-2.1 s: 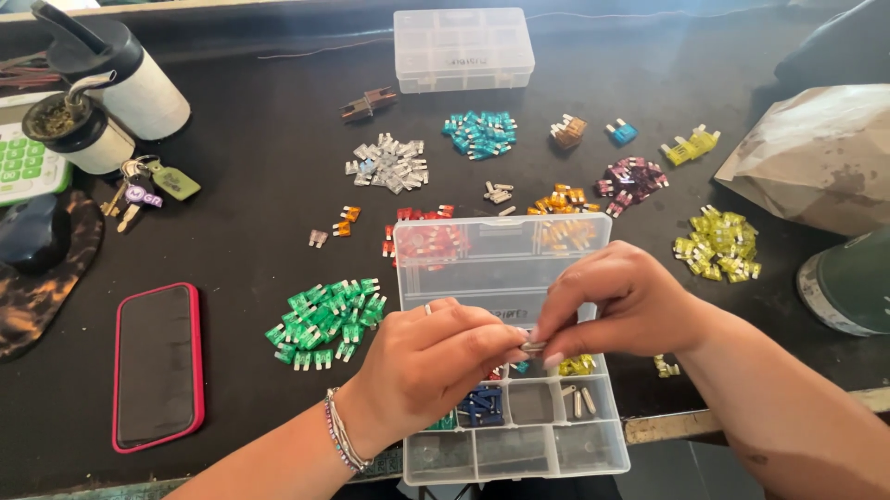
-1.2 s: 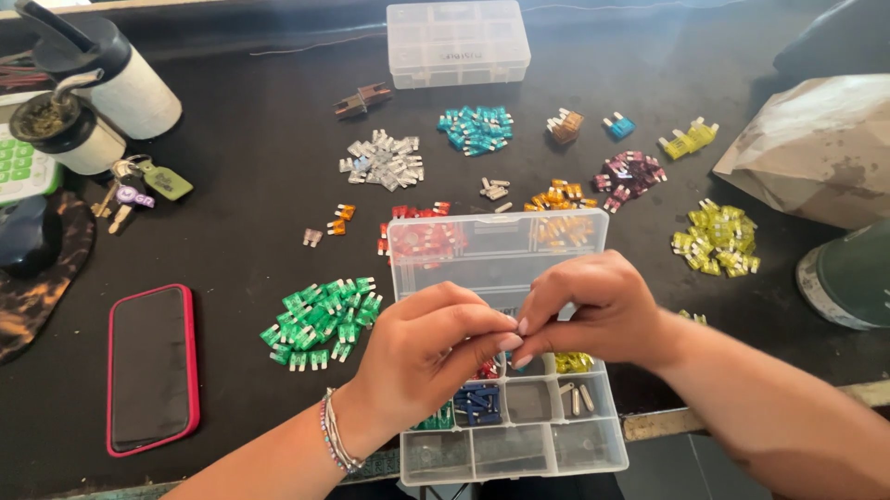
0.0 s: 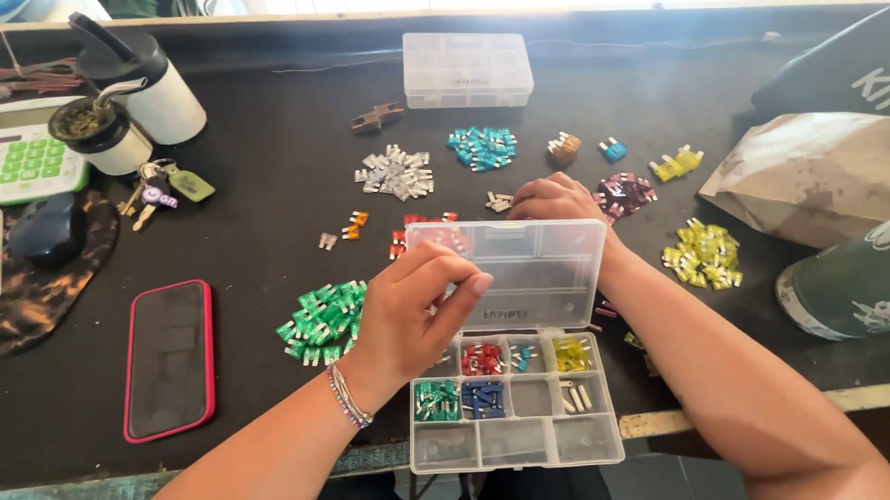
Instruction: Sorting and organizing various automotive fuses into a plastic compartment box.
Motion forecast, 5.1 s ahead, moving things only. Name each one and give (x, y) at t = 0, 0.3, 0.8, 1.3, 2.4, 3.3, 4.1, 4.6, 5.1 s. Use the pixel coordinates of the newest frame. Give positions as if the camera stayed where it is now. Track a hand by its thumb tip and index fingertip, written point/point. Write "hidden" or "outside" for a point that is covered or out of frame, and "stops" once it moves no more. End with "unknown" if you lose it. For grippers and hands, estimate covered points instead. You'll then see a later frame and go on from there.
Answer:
white torpedo fuse: (518, 248) (518, 270) (519, 306) (527, 313) (582, 383) hidden hidden hidden hidden
white torpedo fuse: hidden hidden hidden hidden hidden hidden hidden (536, 299) (525, 319)
left hand: (482, 279)/(482, 286) (489, 282)/(489, 280) (512, 312)/(521, 295) (516, 319)/(513, 307) (523, 337)/(503, 326) (517, 345)/(475, 356) (517, 340)/(480, 349) (525, 321)/(533, 297) (521, 319)/(513, 308)
right hand: (515, 233)/(512, 224) (554, 185)/(550, 182) (529, 314)/(529, 301) (536, 329)/(530, 309) (595, 393)/(572, 374) (498, 211)/(490, 205) (519, 242)/(502, 232) (548, 307)/(546, 287) (536, 336)/(533, 317)

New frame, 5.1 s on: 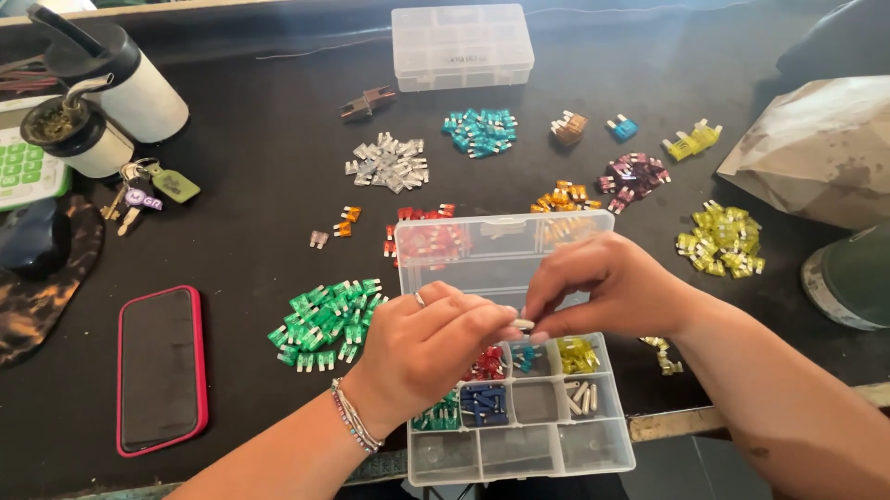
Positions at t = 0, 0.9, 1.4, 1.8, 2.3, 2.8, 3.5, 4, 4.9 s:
white torpedo fuse: (523, 324) (523, 339) (524, 343) (573, 385) hidden hidden hidden hidden hidden
white torpedo fuse: hidden hidden hidden hidden hidden hidden (548, 256) (527, 331) (528, 339)
left hand: (519, 325)/(509, 314) (525, 343)/(502, 334) (528, 352)/(506, 338) (530, 357)/(498, 344) (530, 366)/(496, 347) (531, 389)/(491, 362) (523, 332)/(502, 308) (522, 338)/(507, 318) (517, 346)/(516, 335)
right hand: (536, 340)/(532, 320) (539, 350)/(531, 336) (541, 348)/(534, 338) (588, 384)/(590, 384) (598, 258)/(596, 263) (529, 222)/(521, 221) (549, 268)/(563, 253) (545, 339)/(538, 330) (532, 348)/(536, 329)

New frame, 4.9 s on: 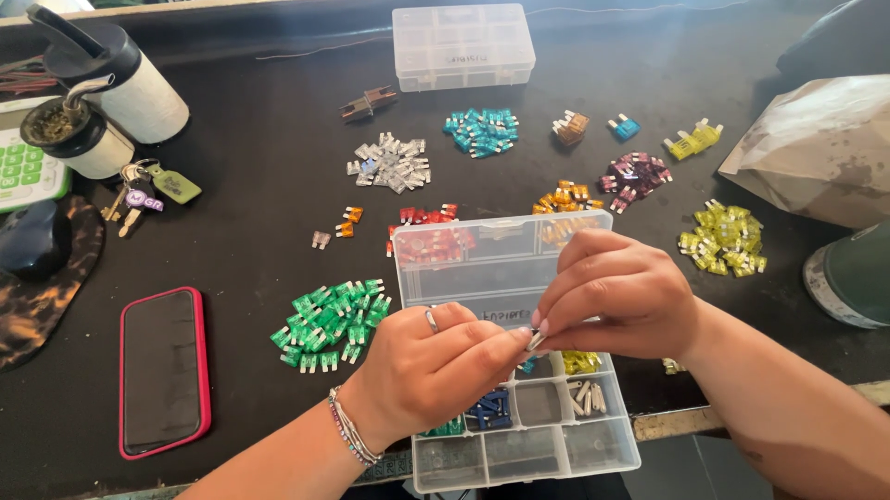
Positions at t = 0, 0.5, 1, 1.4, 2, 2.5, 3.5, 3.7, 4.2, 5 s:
white torpedo fuse: (535, 340) (584, 389) hidden hidden hidden hidden hidden hidden hidden hidden
white torpedo fuse: hidden hidden hidden hidden (600, 172) (535, 331) hidden hidden hidden hidden
left hand: (524, 347)/(523, 337) (530, 339)/(511, 346) (521, 338)/(507, 342) (513, 341)/(506, 353) (520, 328)/(506, 326) (524, 334)/(520, 322) (524, 339)/(502, 341) (537, 371)/(492, 375) (534, 373)/(481, 383) (525, 331)/(528, 304)
right hand: (539, 350)/(543, 330) (591, 397)/(587, 386) (602, 188)/(604, 199) (520, 232)/(504, 210) (608, 174)/(613, 177) (547, 335)/(555, 328) (600, 384)/(591, 360) (605, 164)/(604, 170) (511, 233)/(503, 228) (553, 260)/(568, 245)

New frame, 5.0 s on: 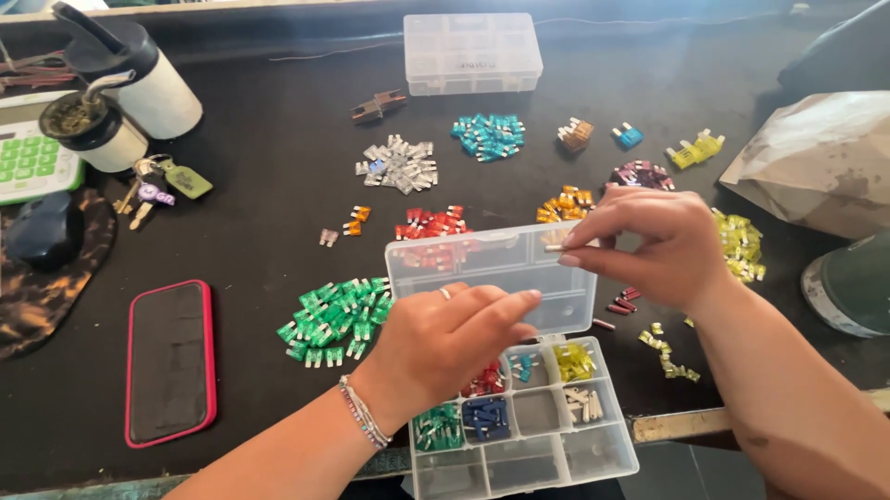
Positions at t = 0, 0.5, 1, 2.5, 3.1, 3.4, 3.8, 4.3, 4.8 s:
white torpedo fuse: (555, 247) (533, 323) (534, 330) hidden hidden hidden hidden hidden hidden
white torpedo fuse: hidden hidden hidden hidden (626, 144) (537, 328) (542, 339) (542, 343) (579, 386)
left hand: (531, 327)/(535, 301) (521, 322)/(528, 313) (510, 321)/(523, 319) (510, 339)/(502, 358) (520, 325)/(505, 330) (533, 340)/(519, 312) (535, 347)/(520, 339) (536, 355)/(516, 346) (541, 360)/(507, 354)
right hand: (560, 260)/(575, 245) (543, 336)/(547, 318) (545, 337)/(546, 321) (530, 244)/(511, 224) (634, 143)/(643, 140) (558, 335)/(553, 318) (553, 348)/(562, 328) (560, 343)/(571, 338) (603, 380)/(603, 381)

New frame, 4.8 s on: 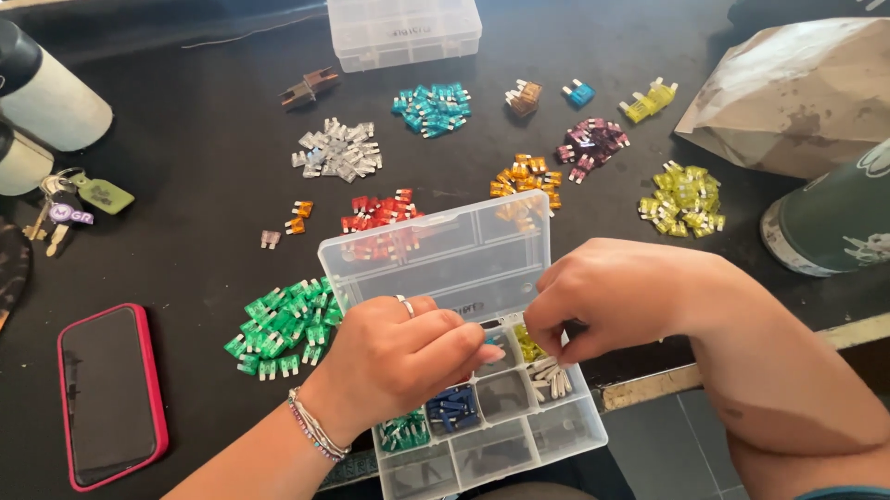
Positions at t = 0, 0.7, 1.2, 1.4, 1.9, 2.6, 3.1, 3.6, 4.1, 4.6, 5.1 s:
open clear compartment box: (460, 332) (460, 332) (460, 332) (460, 332) (460, 332) (460, 332) (460, 332) (460, 332) (460, 332) (453, 313) (449, 305)
red torpedo fuse: (556, 301) (556, 301) (568, 278) (580, 202) (469, 293) (478, 292) (481, 316) (482, 326) (492, 338) (500, 349) (507, 358)
red torpedo fuse: hidden hidden hidden hidden hidden hidden hidden hidden (580, 277) (567, 272) (551, 291)
left hand: (495, 348)/(460, 346) (473, 329)/(469, 313) (471, 333)/(484, 328) (485, 333)/(489, 304) (480, 311)/(474, 299) (464, 302)/(462, 289) (479, 328)/(464, 315) (476, 338)/(472, 319) (509, 391)/(490, 386) (500, 405)/(506, 367) (513, 375)/(511, 311)
right hand: (568, 355)/(568, 356) (575, 316)/(556, 280) (564, 271)/(556, 273) (595, 201)/(600, 189) (484, 290)/(477, 278) (498, 300)/(498, 279) (497, 326)/(500, 306) (500, 337)/(499, 315) (608, 261)/(603, 257) (578, 270)/(574, 278) (533, 334)/(519, 312)

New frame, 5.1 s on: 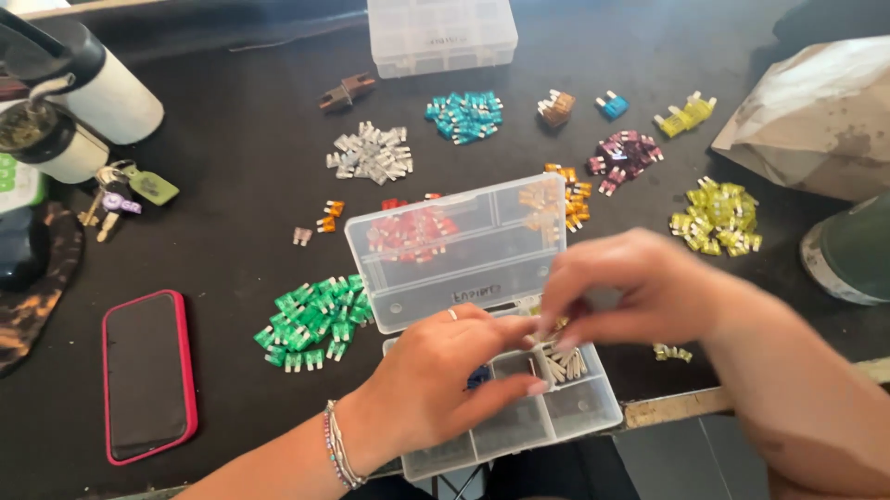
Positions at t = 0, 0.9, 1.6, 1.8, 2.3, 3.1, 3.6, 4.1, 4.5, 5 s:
red torpedo fuse: (579, 307) (532, 359) (519, 369) (515, 372) (515, 372) (515, 372) (515, 372) (515, 372) (515, 372) hidden
red torpedo fuse: hidden hidden hidden hidden (609, 275) (526, 345) (530, 347) (528, 347) (528, 349) (520, 374)
left hand: (538, 389)/(539, 324) (524, 369)/(520, 353) (513, 363)/(499, 349) (512, 358)/(493, 354) (504, 347)/(481, 360) (499, 334)/(522, 347) (512, 348)/(512, 344) (509, 347)/(510, 343) (515, 352)/(512, 346) (519, 372)/(506, 368)
right hand: (561, 349)/(548, 326) (542, 374)/(545, 342) (525, 389)/(525, 368) (551, 376)/(545, 341) (620, 293)/(615, 280) (532, 352)/(527, 352) (547, 373)/(529, 355) (541, 361)/(531, 357) (555, 359)/(530, 342) (627, 284)/(618, 279)

